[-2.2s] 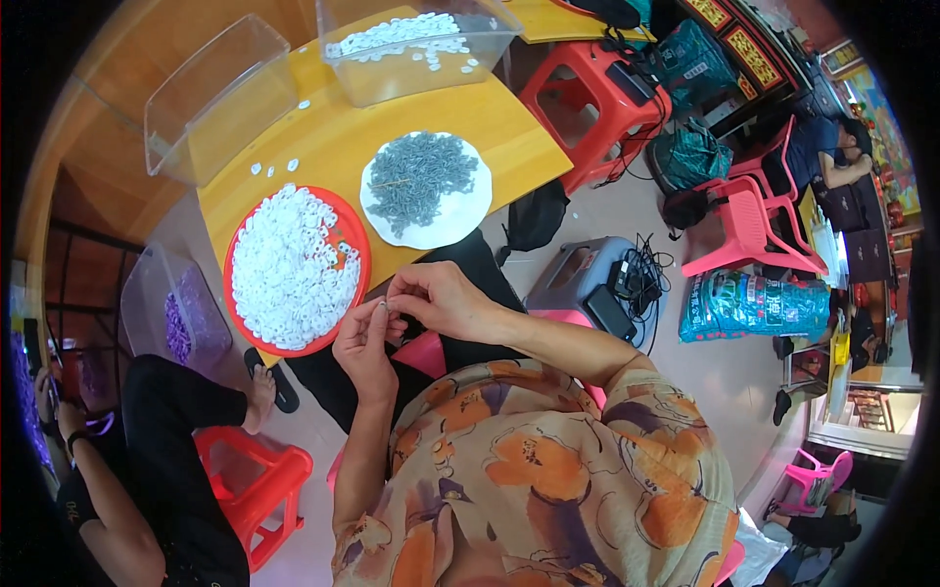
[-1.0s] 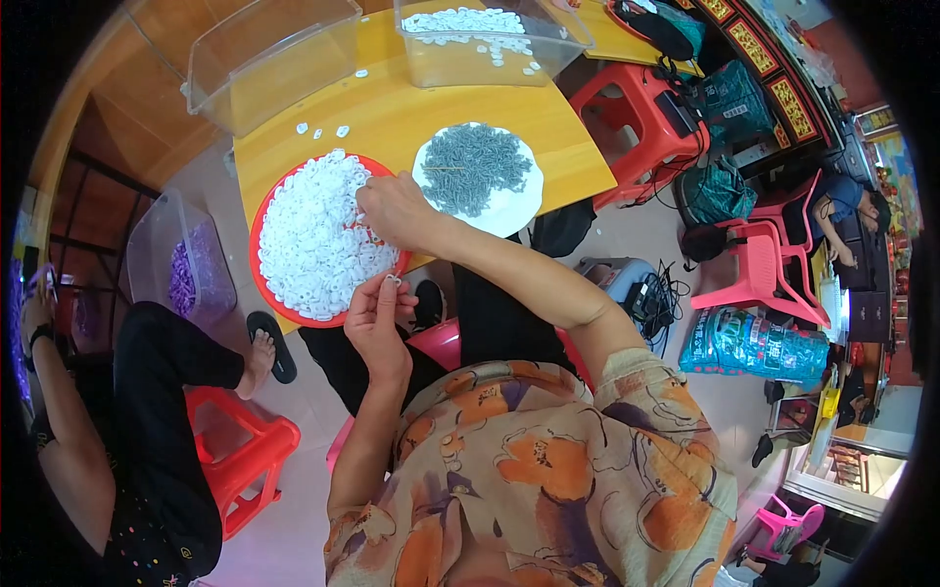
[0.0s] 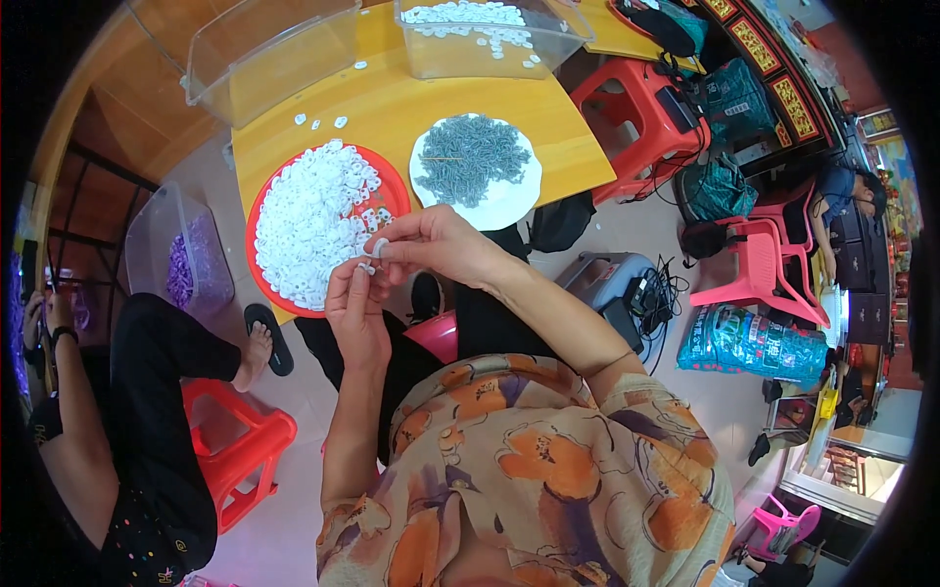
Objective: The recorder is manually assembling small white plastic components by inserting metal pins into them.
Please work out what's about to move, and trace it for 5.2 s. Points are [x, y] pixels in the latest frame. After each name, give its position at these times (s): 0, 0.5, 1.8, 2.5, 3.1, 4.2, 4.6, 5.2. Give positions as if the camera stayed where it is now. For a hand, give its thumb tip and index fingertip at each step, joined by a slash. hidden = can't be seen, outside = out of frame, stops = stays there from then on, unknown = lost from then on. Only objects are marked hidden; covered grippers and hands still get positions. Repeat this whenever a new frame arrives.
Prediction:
white oval plastic shell: [380, 247] [376, 247] [371, 256] [380, 270] [370, 267] [372, 282] [372, 277] [383, 270]
left hand: [359, 270]/[366, 258] [360, 265]/[363, 255] [368, 268]/[369, 262] [380, 276]/[386, 248] [369, 275]/[372, 250] [363, 289]/[384, 266] [362, 279]/[382, 258] [375, 274]/[391, 249]
right hand: [388, 253]/[375, 251] [390, 246]/[372, 238] [386, 257]/[372, 250] [393, 266]/[392, 240] [396, 281]/[389, 261] [390, 292]/[403, 284] [387, 283]/[402, 282] [401, 270]/[409, 297]

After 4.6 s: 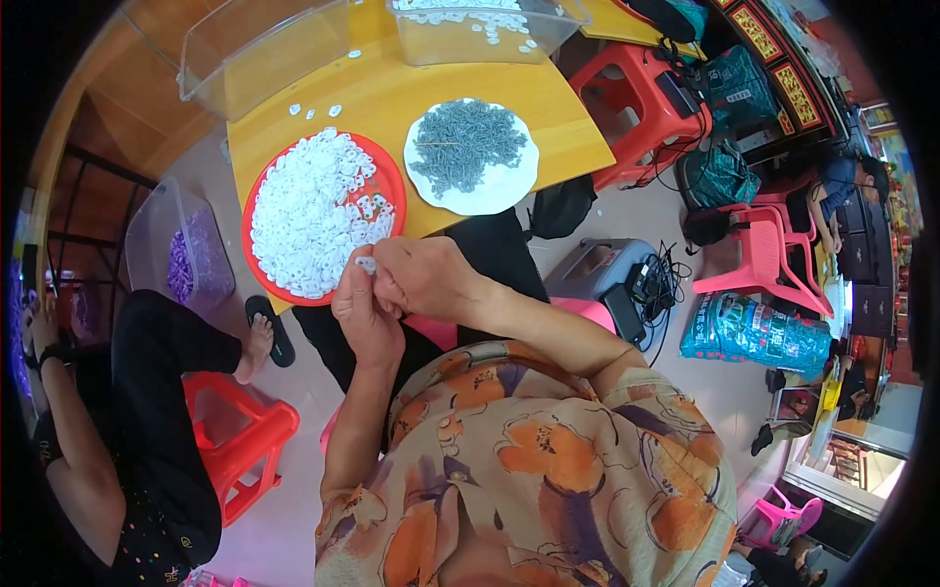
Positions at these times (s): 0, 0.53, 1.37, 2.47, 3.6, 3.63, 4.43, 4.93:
white oval plastic shell: [366, 264] [377, 257] [430, 54] hidden hidden hidden hidden hidden
left hand: [357, 266]/[377, 244] [369, 261]/[386, 236] [438, 331]/[440, 315] [448, 329]/[447, 324] [418, 306]/[412, 297] [410, 300]/[401, 287] [308, 283]/[318, 288] [301, 280]/[285, 273]
right hand: [381, 269]/[396, 268] [395, 256]/[404, 283] [441, 115]/[437, 144] [456, 303]/[465, 299] [450, 318]/[456, 316] [449, 317]/[455, 316] [442, 331]/[445, 325] [442, 332]/[444, 326]

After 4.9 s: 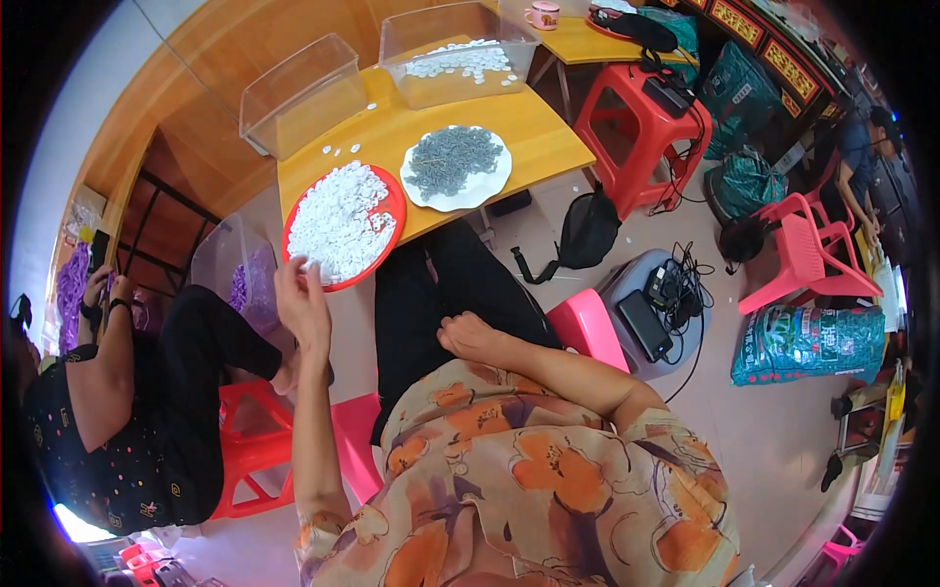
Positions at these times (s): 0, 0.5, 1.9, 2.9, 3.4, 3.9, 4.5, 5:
small white plastic insert: hidden hidden [387, 257] [402, 262] [405, 260] [396, 264] [401, 268] [393, 277]
small metal pin: hidden hidden hidden hidden hidden [469, 171] [404, 266] [391, 270]
left hand: [316, 266]/[306, 262] [375, 225]/[375, 215] [389, 259]/[390, 251] [396, 256]/[404, 249] [397, 254]/[406, 249] [387, 261]/[395, 254] [399, 270]/[399, 255] [384, 270]/[387, 263]
right hand: [452, 341]/[455, 336] [453, 341]/[455, 334] [497, 163]/[487, 159] [491, 174]/[501, 171] [493, 169]/[501, 168] [473, 166]/[479, 166] [409, 264]/[415, 275] [406, 264]/[400, 247]

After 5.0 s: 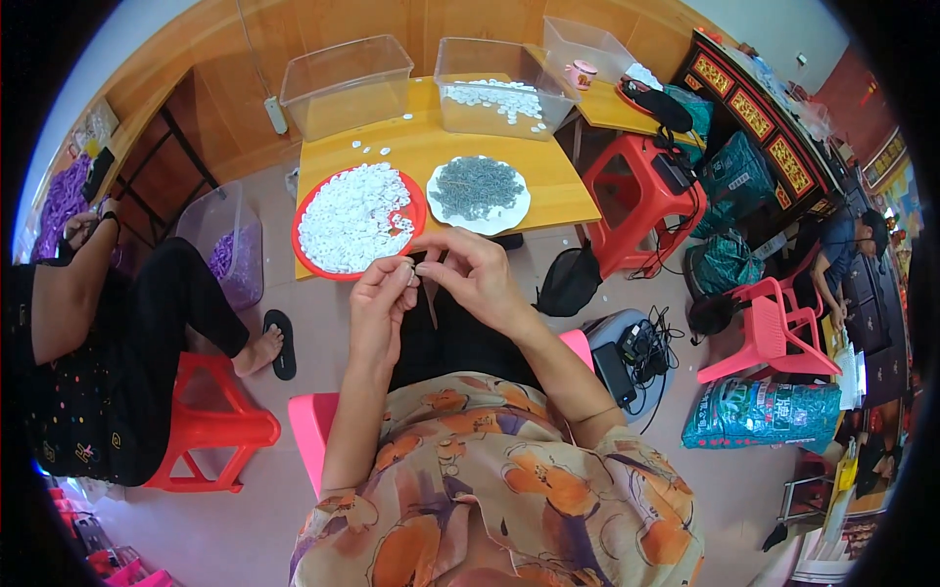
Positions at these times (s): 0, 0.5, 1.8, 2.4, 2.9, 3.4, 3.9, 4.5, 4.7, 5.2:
small white plastic insert: [413, 276] [413, 279] [409, 272] [409, 272] [407, 268] [400, 262] [390, 260] [405, 267] [399, 263] [288, 261]
left hand: [407, 267]/[410, 261] [404, 270]/[410, 262] [398, 268]/[403, 259] [400, 269]/[401, 260] [404, 271]/[400, 262] [390, 264]/[388, 259] [378, 263]/[376, 258] [397, 275]/[396, 264] [392, 271]/[390, 262] [279, 265]/[280, 258]
right hand: [432, 266]/[430, 249] [430, 272]/[427, 259] [429, 266]/[430, 263] [430, 268]/[434, 263] [431, 273]/[430, 269] [429, 272]/[431, 269] [419, 273]/[422, 270] [429, 274]/[430, 274] [420, 271]/[422, 272] [410, 214]/[410, 213]

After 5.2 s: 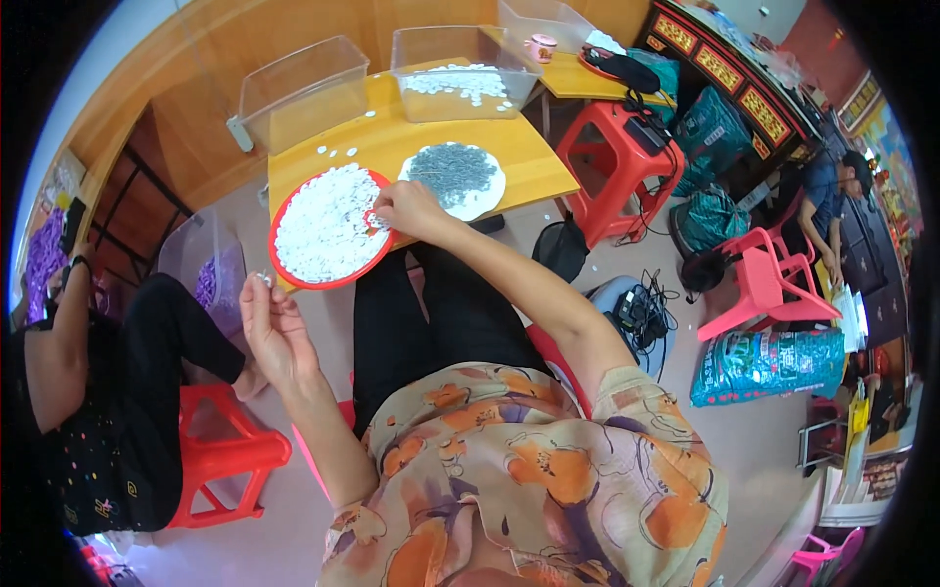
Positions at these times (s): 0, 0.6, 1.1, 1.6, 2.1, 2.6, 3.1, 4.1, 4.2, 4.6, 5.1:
small white plastic insert: [266, 279] hidden hidden [295, 269] [293, 269] [321, 262] [347, 259] [316, 250] [319, 256] [370, 259] [374, 261]
white oval plastic shell: hidden hidden hidden hidden hidden [351, 215] [347, 229] [369, 236] [374, 235] [382, 247] [384, 250]
left hand: [258, 285]/[258, 277] [292, 269]/[293, 260] [295, 263]/[296, 254] [284, 271]/[285, 260] [281, 272]/[282, 261] [312, 263]/[311, 257] [342, 262]/[339, 253] [325, 249]/[318, 238] [325, 257]/[317, 244] [370, 267]/[365, 251] [380, 267]/[370, 248]
right hand: [385, 211]/[385, 210] [373, 208]/[377, 206] [379, 222]/[381, 215] [381, 202]/[379, 201] [370, 226]/[371, 218] [358, 211]/[353, 218] [357, 229]/[350, 226] [380, 236]/[370, 235] [389, 237]/[377, 235] [400, 248]/[386, 245] [397, 250]/[386, 249]

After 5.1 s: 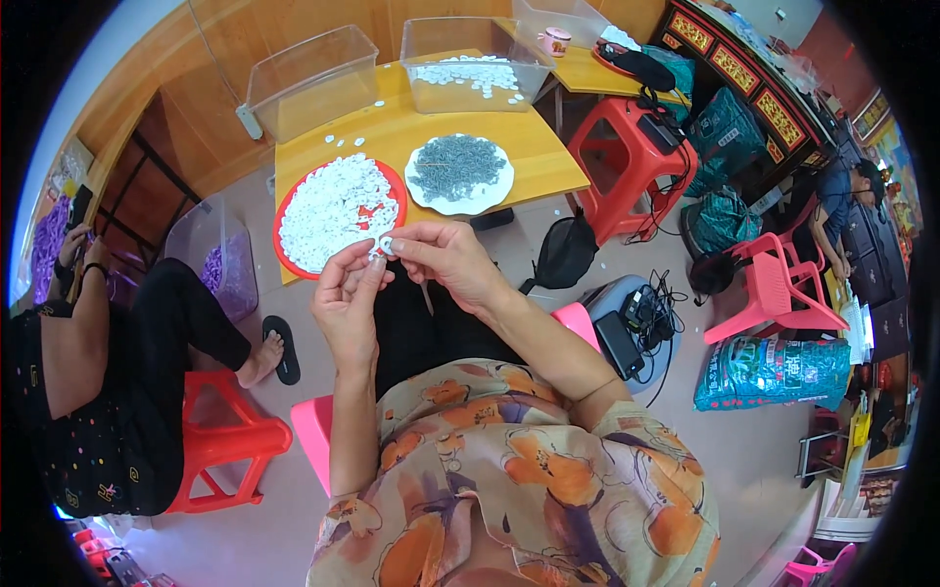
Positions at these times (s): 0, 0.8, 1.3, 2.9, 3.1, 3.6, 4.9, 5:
white oval plastic shell: [386, 244] [385, 251] [386, 263] [384, 290] [382, 275] hidden [390, 274] [390, 272]
left hand: [382, 261]/[372, 240] [386, 264]/[371, 242] [397, 273]/[396, 245] [382, 291]/[385, 274] [381, 284]/[386, 271] [361, 263]/[368, 259] [394, 281]/[387, 267] [392, 281]/[381, 249]
right hand: [400, 244]/[389, 242] [403, 253]/[396, 255] [405, 260]/[402, 271] [398, 300]/[394, 278] [399, 300]/[401, 289] [399, 283]/[395, 267] [407, 285]/[403, 276] [405, 285]/[403, 269]

